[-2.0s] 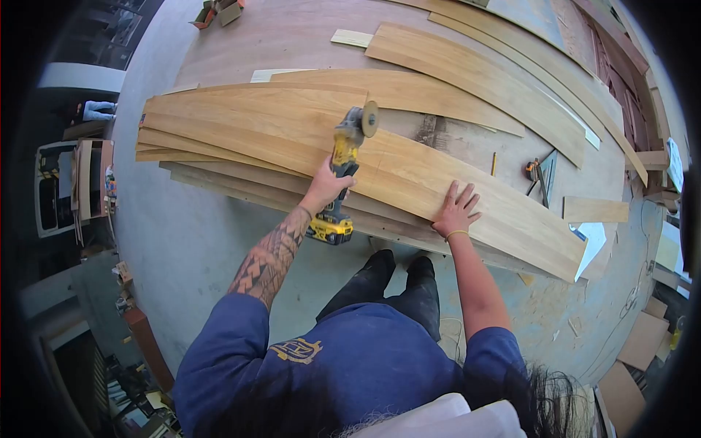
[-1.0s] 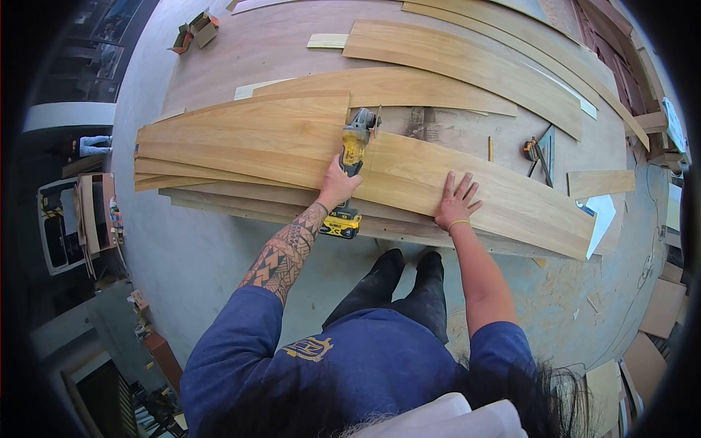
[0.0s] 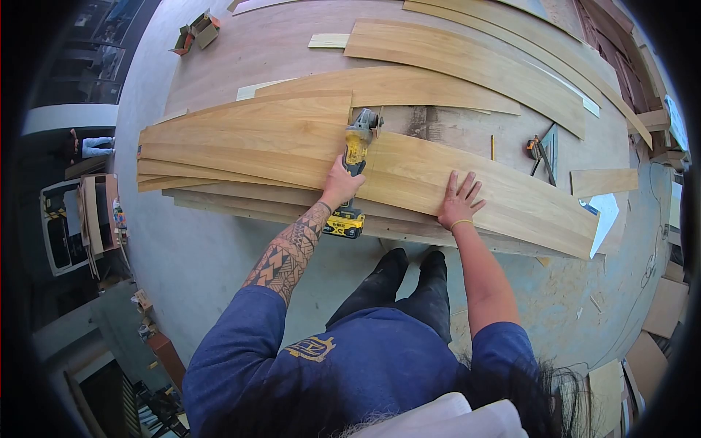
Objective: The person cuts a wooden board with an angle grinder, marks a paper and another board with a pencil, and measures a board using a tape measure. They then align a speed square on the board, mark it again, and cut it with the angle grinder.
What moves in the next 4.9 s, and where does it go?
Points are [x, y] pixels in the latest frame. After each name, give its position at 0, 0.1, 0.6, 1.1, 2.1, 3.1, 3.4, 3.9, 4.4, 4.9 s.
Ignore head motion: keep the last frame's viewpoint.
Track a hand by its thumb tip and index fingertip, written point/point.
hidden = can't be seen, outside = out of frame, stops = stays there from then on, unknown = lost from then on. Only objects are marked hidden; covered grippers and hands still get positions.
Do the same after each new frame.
left hand: [362, 173]/[350, 159] [362, 173]/[350, 159] [362, 173]/[350, 157] [363, 174]/[350, 157] [359, 174]/[348, 159] [361, 178]/[349, 164] [361, 180]/[350, 166] [360, 182]/[350, 169] stops

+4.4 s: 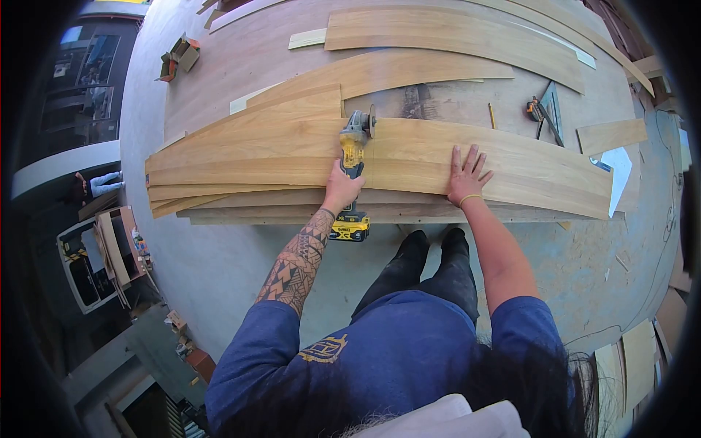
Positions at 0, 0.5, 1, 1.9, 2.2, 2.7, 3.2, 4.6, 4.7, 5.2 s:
yellow cordless angle grinder: [352, 165] [352, 167] [351, 170] [352, 172] [351, 174] [351, 176] [351, 180] [350, 187] stops
left hand: [362, 175]/[349, 163] [363, 178]/[349, 165] [362, 180]/[349, 168] [362, 184]/[349, 171] [360, 184]/[348, 172] [362, 187]/[351, 177] [361, 190]/[350, 181] [360, 199]/[349, 186] stops

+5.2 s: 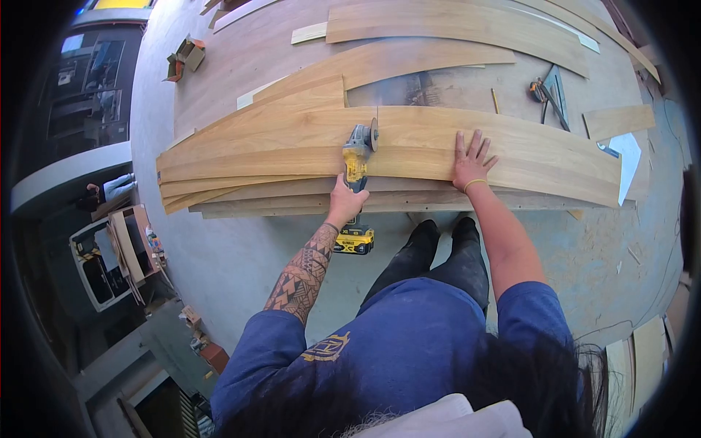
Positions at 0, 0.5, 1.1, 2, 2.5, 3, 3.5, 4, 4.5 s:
yellow cordless angle grinder: [355, 178] [355, 181] [357, 182] [354, 189] [355, 190] [354, 193] [352, 198] stops
left hand: [364, 189]/[353, 176] [365, 192]/[352, 180] [365, 194]/[348, 178] [363, 198]/[352, 187] [364, 201]/[354, 186] [364, 205]/[350, 192] [363, 209]/[353, 196] stops

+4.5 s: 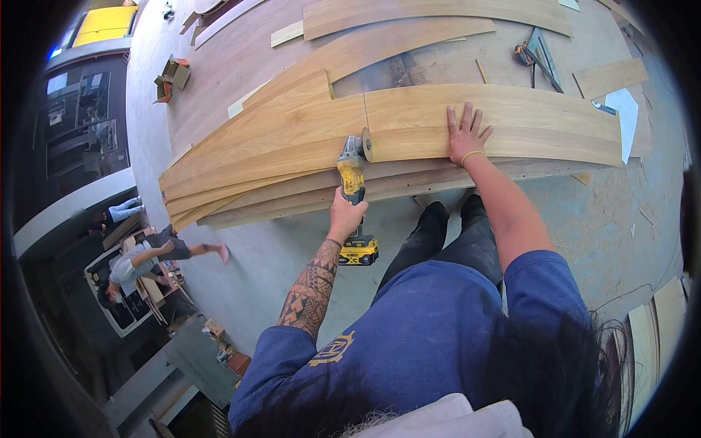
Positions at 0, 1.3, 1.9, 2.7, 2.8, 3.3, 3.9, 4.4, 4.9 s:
yellow cordless angle grinder: [352, 189] [353, 193] [353, 197] [305, 203] [299, 205] [356, 140] [404, 108] [406, 108] [424, 58]
wide wooden board: [495, 122] [495, 122] [495, 122] [511, 102] [515, 89] hidden outside [475, 3] [470, 3]
left hand: [364, 200]/[353, 189] [365, 204]/[353, 194] [364, 206]/[352, 196] [331, 199]/[312, 190] [324, 194]/[306, 187] [375, 129]/[345, 117] [419, 109]/[394, 102] [418, 111]/[396, 97] [437, 66]/[415, 54]

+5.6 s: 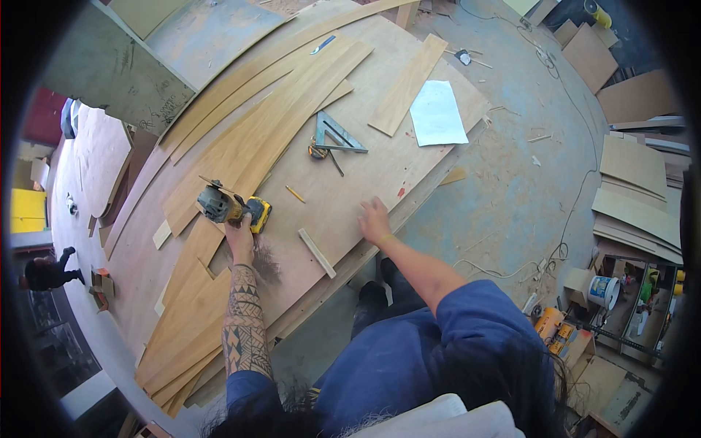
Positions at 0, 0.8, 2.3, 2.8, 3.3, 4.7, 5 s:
yellow pencil: [295, 194] [301, 187] [410, 98] [440, 94] [440, 90] [344, 180] [346, 178]
left hand: [250, 211]/[237, 207] [303, 197]/[296, 195] [414, 96]/[411, 97] [444, 95]/[441, 95] [442, 93]/[443, 93] [372, 178]/[345, 183] [373, 177]/[347, 182]
right hand: [359, 215]/[362, 198] [464, 134]/[478, 132] [438, 123]/[472, 112] [438, 122]/[472, 113] [438, 123]/[471, 113] [438, 115]/[470, 116] [445, 113]/[470, 116]

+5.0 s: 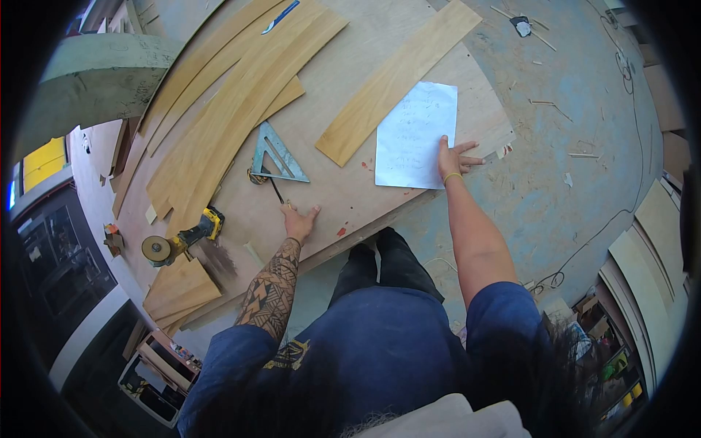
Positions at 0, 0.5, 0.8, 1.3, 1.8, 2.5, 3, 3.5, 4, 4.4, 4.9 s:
yellow pencil: [288, 203] [288, 202] [288, 202] [289, 202] [281, 202] [235, 182] [235, 182] [241, 181] [232, 182] [231, 182] [221, 183]
long narrow wooden strip: [192, 67] [192, 67] [192, 67] [192, 67] [192, 67] [192, 67] [192, 67] [182, 80] [159, 105] [141, 123] [133, 191]
left hand: [318, 205]/[292, 204] [318, 205]/[292, 204] [318, 206]/[292, 204] [318, 205]/[291, 203] [297, 199]/[276, 199] [239, 179]/[229, 180] [241, 178]/[229, 180] [245, 181]/[232, 183] [238, 181]/[225, 183] [237, 181]/[224, 184] [224, 180]/[219, 181]

